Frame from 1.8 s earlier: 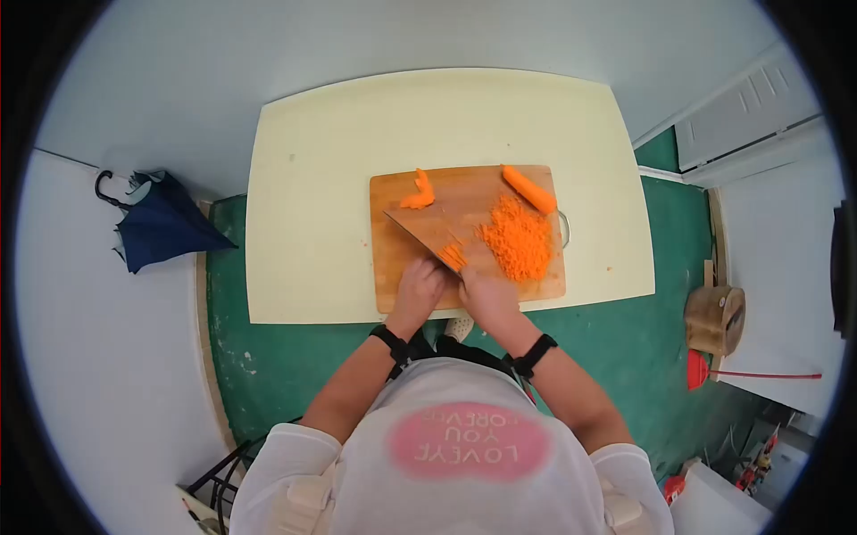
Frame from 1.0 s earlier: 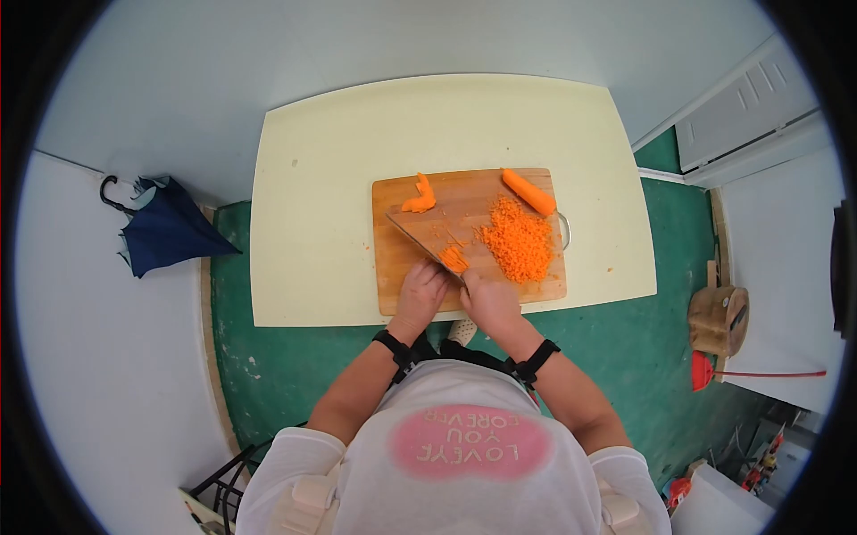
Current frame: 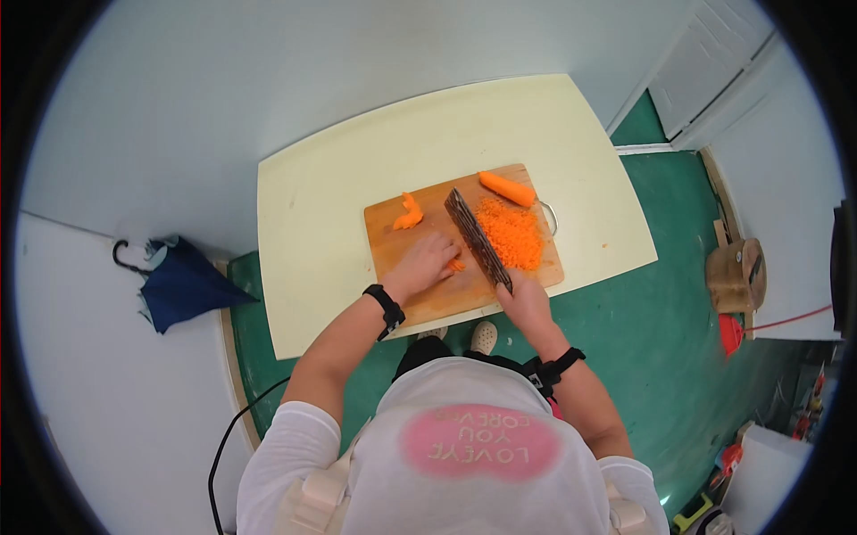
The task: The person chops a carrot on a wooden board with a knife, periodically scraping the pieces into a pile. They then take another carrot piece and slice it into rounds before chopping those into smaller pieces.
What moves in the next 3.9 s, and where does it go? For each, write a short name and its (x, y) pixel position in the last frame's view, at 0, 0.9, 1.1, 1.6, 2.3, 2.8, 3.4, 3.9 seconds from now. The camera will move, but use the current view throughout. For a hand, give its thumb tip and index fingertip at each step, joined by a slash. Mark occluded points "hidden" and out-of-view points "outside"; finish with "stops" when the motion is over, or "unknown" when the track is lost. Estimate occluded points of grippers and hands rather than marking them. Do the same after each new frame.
cleaver knife: (474, 234) (458, 240) (452, 234) (449, 226) (481, 215) (485, 230) (491, 246) (486, 246)
left hand: (449, 273)/(456, 253) (446, 269)/(451, 255) (448, 268)/(451, 256) (449, 265)/(450, 258) (428, 238)/(434, 237) (444, 228)/(456, 237) (434, 224)/(440, 226) (438, 275)/(454, 257)
right hand: (500, 284)/(504, 277) (467, 296)/(478, 298) (459, 294)/(470, 294) (459, 284)/(464, 283) (467, 276)/(467, 271) (477, 266)/(470, 268) (478, 284)/(474, 283) (476, 292)/(475, 290)

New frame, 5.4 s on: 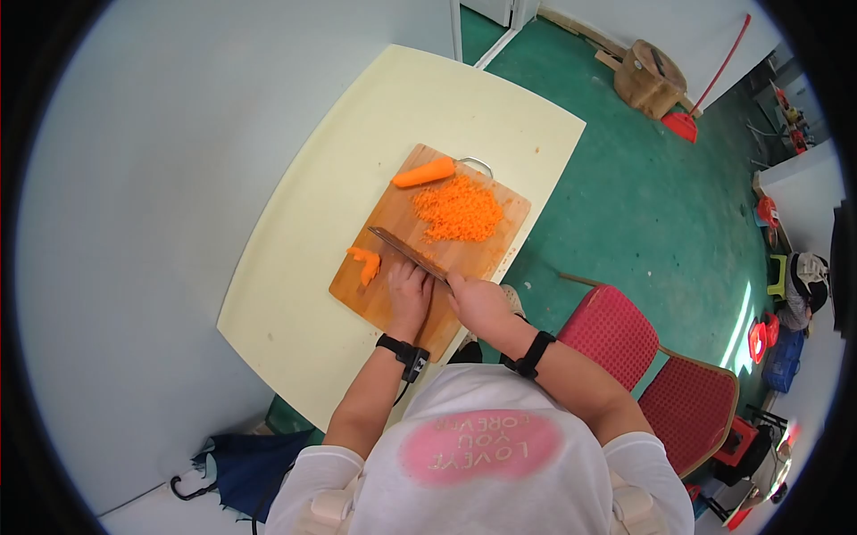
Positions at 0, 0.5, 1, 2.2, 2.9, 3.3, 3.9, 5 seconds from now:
right hand: (451, 297)/(459, 285) (452, 295)/(459, 286) (452, 295)/(459, 288) (446, 290)/(450, 286) (440, 278)/(446, 271) (439, 285)/(445, 276) (435, 285)/(442, 279) (441, 296)/(448, 289)

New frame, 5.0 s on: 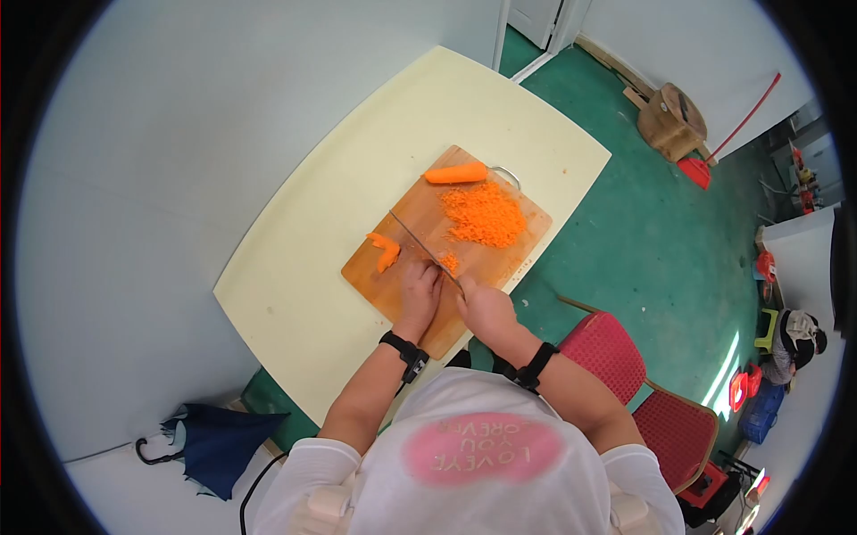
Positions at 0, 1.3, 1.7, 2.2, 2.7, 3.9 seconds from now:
left hand: (440, 277)/(439, 271) (437, 278)/(433, 270) (437, 276)/(434, 271) (436, 277)/(434, 273) (433, 279)/(432, 273) (427, 280)/(421, 272)
right hand: (459, 293)/(466, 288) (457, 292)/(462, 281) (445, 280)/(452, 275) (445, 286)/(452, 281) stops

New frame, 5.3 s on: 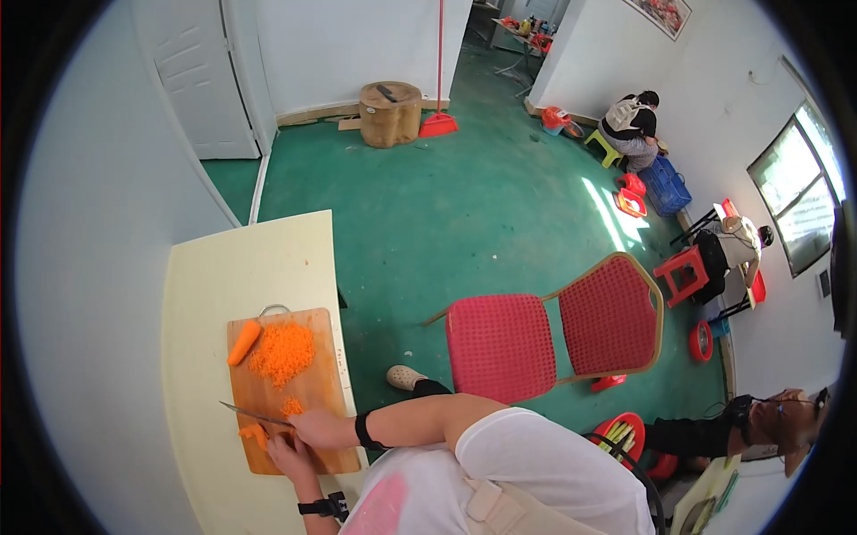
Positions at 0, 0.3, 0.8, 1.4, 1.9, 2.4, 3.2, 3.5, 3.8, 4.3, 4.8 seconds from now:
cleaver knife: (257, 416) (257, 404) (259, 409) (258, 413) (257, 413) (268, 414) (257, 414) (255, 411) (255, 396) (270, 403) (268, 382)
left hand: (293, 437)/(288, 436) (292, 435)/(287, 436) (294, 430)/(289, 432) (288, 420)/(283, 417) (289, 425)/(286, 420) (283, 441)/(280, 439) (287, 468)/(286, 468) (289, 468)/(289, 468) (290, 470)/(290, 471) (290, 470)/(290, 470) (285, 474)/(284, 475)
right hand: (299, 431)/(301, 429) (302, 420)/(301, 418) (301, 419)/(302, 415) (305, 425)/(306, 422) (302, 427)/(305, 426) (306, 426)/(308, 422) (295, 431)/(294, 419) (292, 433)/(293, 422) (291, 414)/(292, 404) (314, 404)/(311, 395) (309, 393)/(305, 384)

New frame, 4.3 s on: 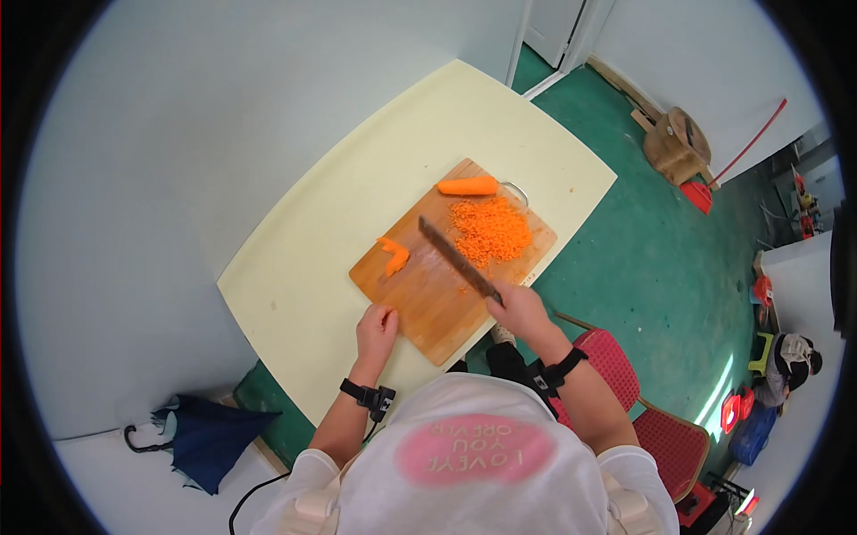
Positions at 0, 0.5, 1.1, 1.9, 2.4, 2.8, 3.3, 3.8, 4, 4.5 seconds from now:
cleaver knife: (455, 257) (470, 240) (463, 234) (468, 240) (459, 244) (457, 245) (462, 244) (460, 246) (459, 246) (440, 266)
bunch of carrot slices: (396, 261) (396, 261) (400, 254) (441, 282) (435, 287) (437, 286) (438, 287) (448, 287) (447, 287) (441, 284)
left hand: (394, 313)/(393, 313) (387, 313)/(385, 312) (403, 260)/(394, 253) (441, 289)/(436, 286) (432, 306)/(424, 293) (416, 289)/(410, 282) (425, 302)/(420, 295) (443, 292)/(440, 287) (442, 288)/(444, 282) (448, 296)/(442, 289)
right hand: (492, 298)/(494, 288) (494, 285)/(496, 274) (493, 291)/(491, 274) (497, 284)/(497, 270) (498, 281)/(500, 274) (501, 279)/(502, 273) (507, 274)/(506, 268) (507, 273)/(505, 268) (506, 274)/(506, 265) (493, 288)/(495, 284)

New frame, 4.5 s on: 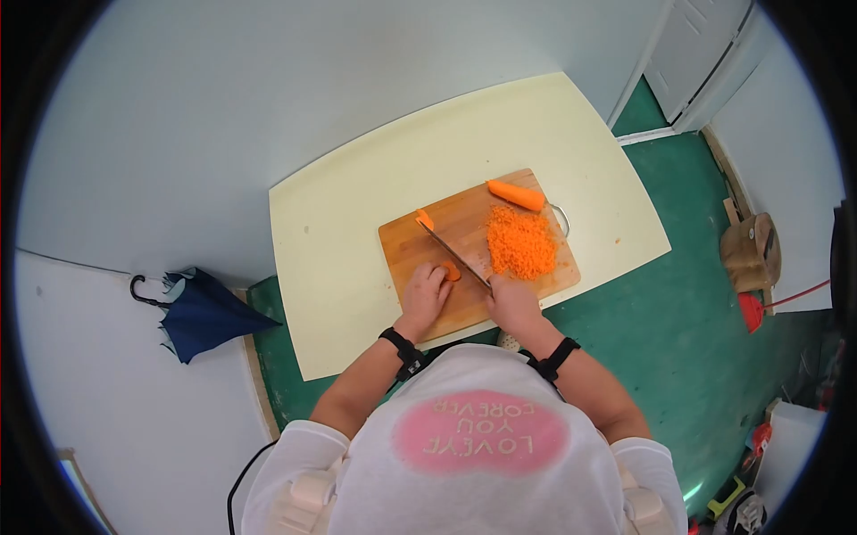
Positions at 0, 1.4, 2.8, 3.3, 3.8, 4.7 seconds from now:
cleaver knife: (453, 253) (443, 267) (434, 259) (417, 255) (427, 258) (414, 256)
right hand: (491, 295)/(496, 292) (488, 305)/(491, 301) (477, 298)/(478, 289) (460, 286)/(461, 281) (473, 292)/(474, 289) (460, 288)/(461, 282)

